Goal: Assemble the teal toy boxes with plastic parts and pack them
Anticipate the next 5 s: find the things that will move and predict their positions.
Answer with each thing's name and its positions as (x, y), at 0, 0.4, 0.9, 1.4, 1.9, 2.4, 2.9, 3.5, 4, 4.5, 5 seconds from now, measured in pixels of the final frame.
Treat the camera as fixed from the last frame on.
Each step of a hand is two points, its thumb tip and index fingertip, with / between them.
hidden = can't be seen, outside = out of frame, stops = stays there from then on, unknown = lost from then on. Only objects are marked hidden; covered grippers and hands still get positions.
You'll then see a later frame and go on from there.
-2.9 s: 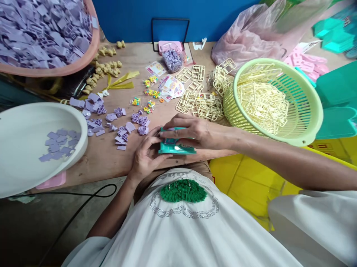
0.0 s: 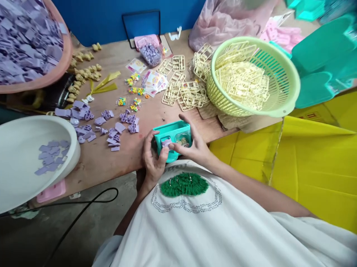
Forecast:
teal toy box: (173, 139) (170, 134) (168, 131) (168, 132) (169, 132) (160, 141) (160, 141) (166, 133) (170, 134) stops
purple plastic door piece: (166, 144) (160, 132) (158, 129) (159, 129) (160, 129) (154, 135) (154, 135) (160, 131) (163, 133) stops
tiny purple plastic fitting: hidden hidden hidden hidden hidden (140, 118) (144, 124) (161, 125) (165, 128) (161, 131) (159, 133)
left hand: (162, 148)/(154, 135) (168, 142)/(150, 124) (166, 140)/(149, 123) (166, 141)/(152, 123) (168, 143)/(153, 123) (136, 120)/(139, 115) (144, 127)/(144, 124) (168, 138)/(154, 121) (181, 145)/(161, 125) stops
right hand: (166, 150)/(176, 117) (173, 60)/(175, 21) unknown

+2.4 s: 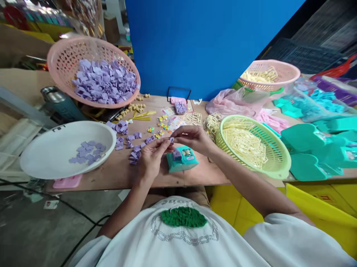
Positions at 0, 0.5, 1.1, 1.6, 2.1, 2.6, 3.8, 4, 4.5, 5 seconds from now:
teal toy box: (182, 159) (182, 159) (180, 159) (183, 161) (183, 162) (184, 163) (187, 163) (186, 164) (183, 161) (175, 158)
purple plastic door piece: (176, 154) (176, 154) (177, 155) (179, 158) (180, 160) (181, 160) (182, 160) (182, 160) (179, 159) (173, 170)
tiny purple plastic fitting: (172, 139) (173, 145) (180, 150) (182, 154) (178, 155) (177, 156) (176, 154) (176, 155) hidden hidden
left hand: (170, 140)/(169, 138) (175, 146)/(171, 145) (182, 163)/(174, 146) (191, 173)/(178, 151) (190, 172)/(177, 150) (190, 172)/(179, 152) (190, 173)/(179, 151) (188, 172)/(179, 152) (186, 170)/(175, 152) (168, 172)/(172, 164)
right hand: (172, 138)/(171, 137) (176, 145)/(176, 149) (181, 151)/(185, 154) (182, 156)/(187, 159) (182, 156)/(186, 158) (181, 157)/(184, 158) (178, 157)/(185, 158) (180, 157)/(185, 158) (180, 157)/(185, 162) (186, 137)/(187, 132)

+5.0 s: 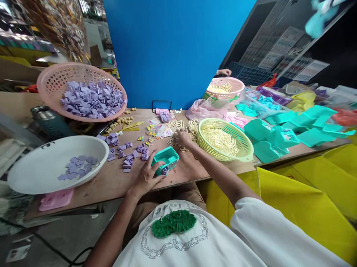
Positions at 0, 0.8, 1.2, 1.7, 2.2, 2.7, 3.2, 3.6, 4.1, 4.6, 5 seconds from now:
purple plastic door piece: (166, 171) (168, 162) stops
cream plastic parts frame: (176, 140) (172, 142) (178, 133) (168, 128) (151, 129) (173, 129) (165, 125) (176, 145) (167, 157) (169, 160) (169, 160)
cream plastic accessory frame: hidden hidden hidden hidden (219, 88) (203, 99) (167, 122) (177, 143) (168, 155) (170, 159) (170, 159)
small yellow toy figure: hidden hidden hidden hidden hidden hidden hidden hidden (155, 130) (152, 132) (163, 135)
left hand: (162, 173)/(164, 164) (183, 142)/(177, 142) (189, 129)/(183, 130) (171, 124)/(168, 123) (156, 121)/(149, 123) (173, 117)/(175, 120) unknown
right hand: (173, 141)/(173, 136) (209, 130)/(217, 130) (222, 118)/(223, 123) (217, 82)/(217, 85) (218, 82)/(222, 84) (205, 90)/(205, 94) (171, 125)/(168, 126) (180, 139)/(179, 142) (167, 154)/(170, 151) (154, 135)/(154, 133) (160, 135)/(161, 133)

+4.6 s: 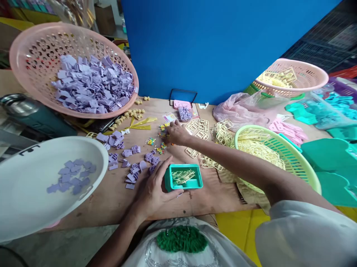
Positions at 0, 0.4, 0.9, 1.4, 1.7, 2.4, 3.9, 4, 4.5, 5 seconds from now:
teal toy box: (184, 178) (183, 181) (187, 182) (188, 191) (188, 191) (187, 187) (181, 179) (181, 179) (181, 179) (181, 186)
purple plastic door piece: (185, 194) (185, 194) (185, 194) (185, 194) (185, 194) (181, 201) hidden (176, 195) (176, 195) hidden
small yellow toy figure: (166, 135) (183, 154) hidden hidden hidden hidden hidden hidden hidden hidden
printed sticker sheet: (181, 134) (181, 134) (180, 132) (182, 131) (192, 162) hidden hidden hidden hidden hidden
pink box lid: hidden hidden hidden hidden hidden hidden (327, 99) (310, 102) (204, 177) (182, 180)
left hand: (178, 187)/(172, 156) (179, 190)/(172, 159) (181, 193)/(174, 160) (181, 182)/(171, 149) (187, 169)/(182, 161) (184, 182)/(185, 177) unknown
right hand: (167, 139)/(168, 135) (178, 152)/(180, 149) (182, 133)/(182, 130) (183, 126)/(182, 128) (197, 167)/(202, 170) (191, 179)/(191, 181) (322, 98)/(338, 101) (323, 106)/(328, 109) (197, 202)/(195, 157) (181, 200)/(174, 168)

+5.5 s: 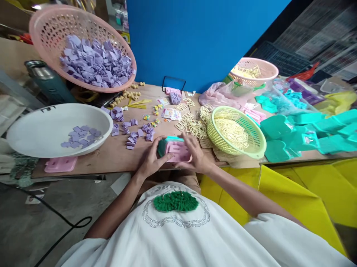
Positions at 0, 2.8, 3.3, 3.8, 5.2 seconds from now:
teal toy box: (169, 147) hidden (225, 223) hidden hidden
pink box lid: (178, 151) hidden (227, 223) hidden hidden

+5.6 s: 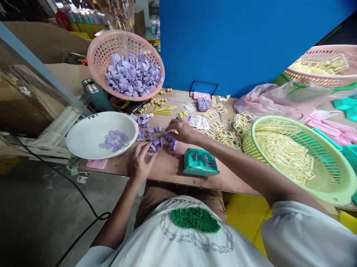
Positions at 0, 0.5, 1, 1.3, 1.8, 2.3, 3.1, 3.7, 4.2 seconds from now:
purple plastic door piece: hidden hidden (146, 116) (156, 112) (178, 132) (187, 149) (199, 155) stops
left hand: (154, 152)/(152, 142) (149, 152)/(144, 140) (152, 148)/(146, 134) (154, 146)/(153, 132) (176, 137)/(171, 133) (187, 155)/(184, 150) (201, 173)/(192, 146) (199, 171)/(191, 152) (199, 171)/(190, 153)
right hand: (168, 132)/(166, 132) (153, 122)/(152, 125) (149, 116)/(145, 115) (152, 113)/(152, 111) (173, 126)/(177, 132) (193, 155)/(190, 145) (202, 157)/(196, 151) (199, 156)/(192, 151) (200, 159)/(191, 152)

